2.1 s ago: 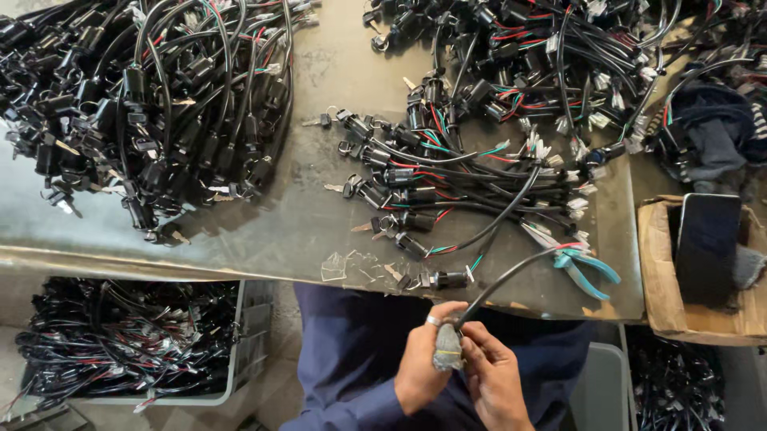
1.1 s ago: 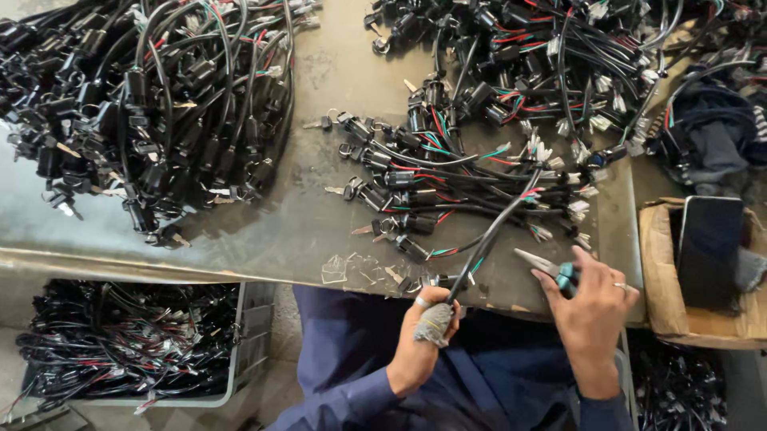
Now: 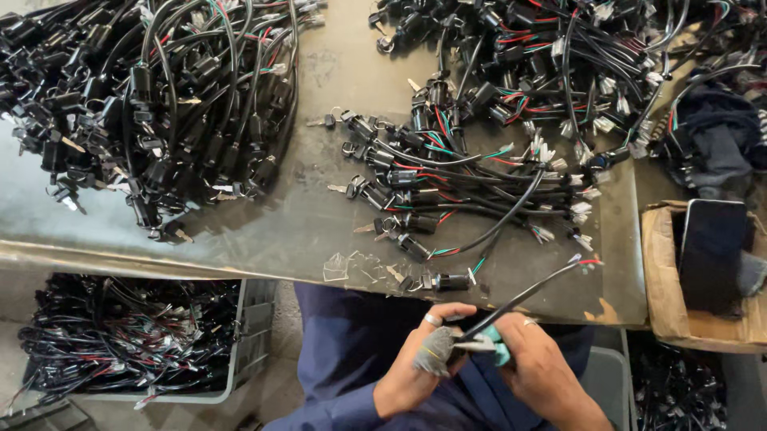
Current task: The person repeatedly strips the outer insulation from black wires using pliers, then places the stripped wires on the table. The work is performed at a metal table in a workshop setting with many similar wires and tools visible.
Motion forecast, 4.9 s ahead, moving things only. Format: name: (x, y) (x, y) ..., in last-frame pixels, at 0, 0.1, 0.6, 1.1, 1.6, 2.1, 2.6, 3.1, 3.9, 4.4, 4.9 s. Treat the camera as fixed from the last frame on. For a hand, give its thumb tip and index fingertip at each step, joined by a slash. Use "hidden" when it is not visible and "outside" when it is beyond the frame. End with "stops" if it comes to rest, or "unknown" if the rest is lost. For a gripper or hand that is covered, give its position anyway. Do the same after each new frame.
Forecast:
teal-handled needle-nose pliers: (494, 346) (494, 345) (492, 340) (484, 340) (483, 345) (480, 348) (474, 350) (487, 347) (491, 337) (480, 344) (485, 340)
black key switch with cable: (499, 311) (477, 291) (478, 271) (471, 276) (481, 262) (483, 261) (478, 265) (487, 287) (468, 267) (478, 265) (487, 261)
left hand: (462, 350)/(465, 311) (465, 352)/(467, 313) (459, 343)/(456, 324) (454, 342)/(450, 327) (449, 339)/(446, 315) (434, 323)/(435, 313) (436, 344)/(440, 309) (473, 376)/(474, 331) (457, 344)/(456, 306) (452, 340)/(452, 306) (457, 341)/(461, 308)
right hand: (502, 364)/(491, 329) (506, 364)/(492, 327) (506, 359)/(497, 337) (487, 359)/(477, 333) (485, 352)/(484, 335) (478, 357)/(486, 349) (463, 363)/(468, 347) (473, 347)/(472, 332) (486, 347)/(483, 323) (476, 351)/(484, 339) (474, 351)/(483, 337)

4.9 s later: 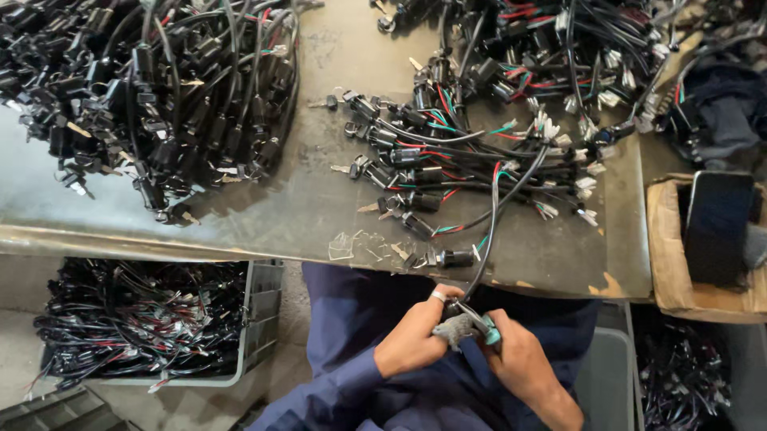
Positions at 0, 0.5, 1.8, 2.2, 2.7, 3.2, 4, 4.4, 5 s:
teal-handled needle-nose pliers: (488, 329) hidden (520, 232) (523, 225) stops
black key switch with cable: (487, 249) (364, 240) (302, 140) stops
black key switch with cable: (429, 187) hidden (433, 160) (529, 258) (542, 329) (505, 289) (503, 288) (481, 261) (483, 257)
left hand: (459, 329)/(463, 297) (361, 295)/(356, 256) (416, 152)/(433, 127) (489, 302)/(487, 288) (490, 361)/(492, 347) (453, 334)/(461, 327) (444, 317)/(449, 285) (437, 307)/(437, 282) (451, 306)/(450, 285)
right hand: (478, 340)/(487, 326) (502, 285)/(512, 273) (526, 258)/(535, 243) (661, 146)/(609, 138) (716, 277)/(662, 309) (482, 306)/(480, 296) (461, 307)/(462, 298) (462, 309)/(455, 286) (463, 314)/(456, 297)

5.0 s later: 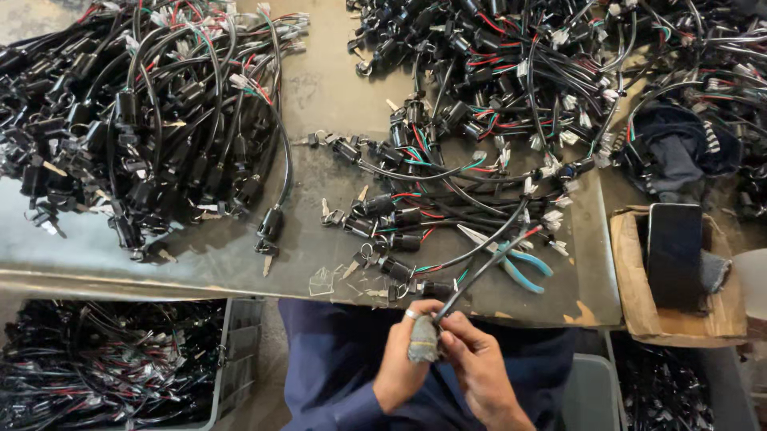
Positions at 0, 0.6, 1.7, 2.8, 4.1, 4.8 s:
teal-handled needle-nose pliers: (502, 251) (502, 255) (484, 338) (466, 343) (453, 350) (513, 312)
black key switch with cable: (470, 281) (447, 251) (440, 262) (449, 270) (450, 280) hidden
left hand: (442, 333)/(440, 311) (423, 301)/(420, 293) (431, 329)/(437, 302) (430, 335)/(427, 324) (405, 352)/(405, 319) (291, 231)/(285, 183)
right hand: (453, 340)/(446, 323) (499, 278)/(521, 252) (487, 360)/(480, 319) (477, 359)/(460, 330) (458, 370)/(455, 345) (501, 316)/(516, 303)

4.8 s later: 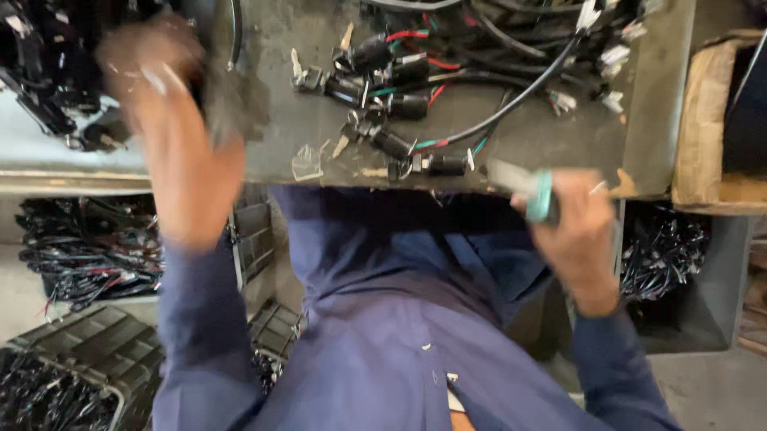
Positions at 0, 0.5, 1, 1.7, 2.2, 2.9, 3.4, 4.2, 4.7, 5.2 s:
teal-handled needle-nose pliers: (538, 194) (490, 167) (498, 111) (498, 111) (498, 111) (498, 111) (498, 111) (498, 111) (498, 113) (473, 226)
black key switch with cable: (469, 132) (471, 121) (505, 207) (528, 215) (517, 198) (515, 221) (487, 166) (501, 169) (487, 114) (498, 182)
left hand: (226, 95)/(187, 6) (357, 159)/(381, 130) (449, 216)/(454, 219) (451, 252)/(460, 237) (424, 241)/(430, 181) (440, 256)/(456, 216) (436, 230)/(429, 197) (462, 223)/(462, 195) (445, 174)/(439, 154) (440, 207)/(451, 183)
right hand: (522, 198)/(544, 183) (499, 186)/(500, 148) (738, 124)/(656, 135) outside/(757, 141) (472, 225)/(465, 212) (456, 242)/(478, 182) (455, 238)/(463, 199) (474, 228)/(471, 212) (491, 143)/(528, 109) (474, 252)/(471, 211)

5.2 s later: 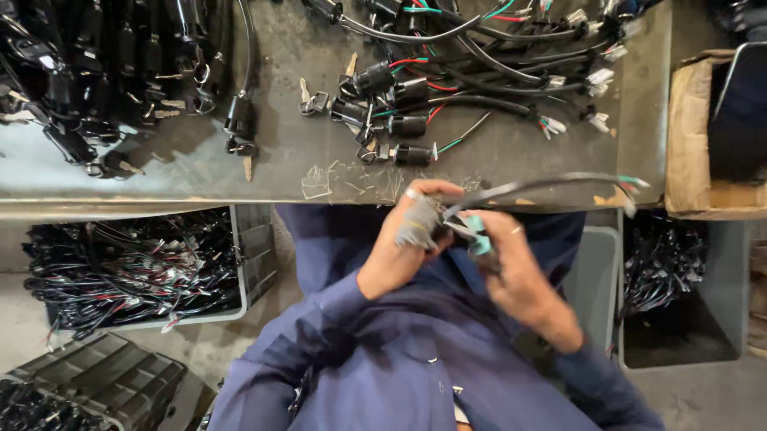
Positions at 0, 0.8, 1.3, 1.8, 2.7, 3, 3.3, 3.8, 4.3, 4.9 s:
teal-handled needle-nose pliers: (476, 235) (482, 239) (478, 236) (476, 235) (458, 245) (453, 249) (453, 249) (468, 254) (497, 155) (514, 114)
black key switch with cable: (497, 192) (466, 168) (464, 175) (464, 175) (458, 173) (454, 175) (455, 175) (481, 205) outside outside
black key switch with cable: (389, 36) (389, 36) (389, 36) (389, 36) (389, 36) (389, 36) (389, 36) (389, 36) (389, 36) (488, 164)
left hand: (444, 217)/(453, 194) (448, 242)/(440, 225) (444, 244)/(446, 232) (442, 242)/(437, 234) (413, 244)/(408, 212) (413, 242)/(407, 217) (409, 245)/(403, 219) (440, 273)/(450, 241) (260, 69)/outside (443, 220)/(452, 205)
right hand: (476, 260)/(473, 220) (498, 252)/(482, 224) (495, 251)/(473, 224) (486, 244)/(471, 225) (456, 266)/(453, 235) (447, 271)/(446, 238) (455, 267)/(453, 241) (459, 258)/(452, 245) (502, 188)/(515, 145) (605, 105)/(564, 81)

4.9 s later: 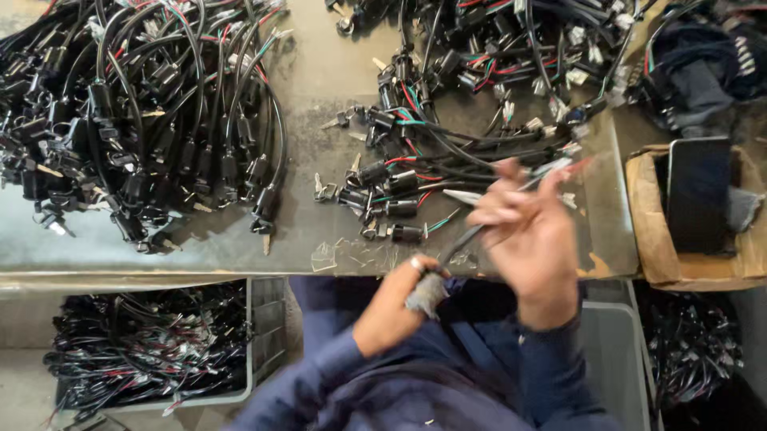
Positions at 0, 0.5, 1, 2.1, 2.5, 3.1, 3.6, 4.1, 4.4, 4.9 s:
teal-handled needle-nose pliers: (482, 201) (496, 213) stops
black key switch with cable: (465, 239) (391, 186) (246, 152) hidden hidden hidden hidden hidden hidden hidden
black key switch with cable: (401, 195) (401, 195) (401, 195) (499, 303) (515, 297) (506, 268) (498, 303) (503, 303) (488, 260) (491, 265)
left hand: (435, 287)/(442, 274) (408, 272)/(400, 242) (290, 200)/(281, 172) (453, 344)/(465, 330) (466, 332)/(476, 312) (447, 312)/(454, 309) (446, 327)/(445, 296) (435, 344)/(454, 301) (439, 302)/(432, 281) (448, 309)/(448, 281)
right hand: (547, 194)/(516, 177) (486, 232)/(508, 200) (494, 235)/(516, 203) (629, 238)/(608, 211) (673, 228)/(624, 255) (486, 294)/(471, 280) (461, 315)/(463, 307) (457, 311)/(462, 312) (462, 306)/(449, 289) (449, 329)/(441, 306)

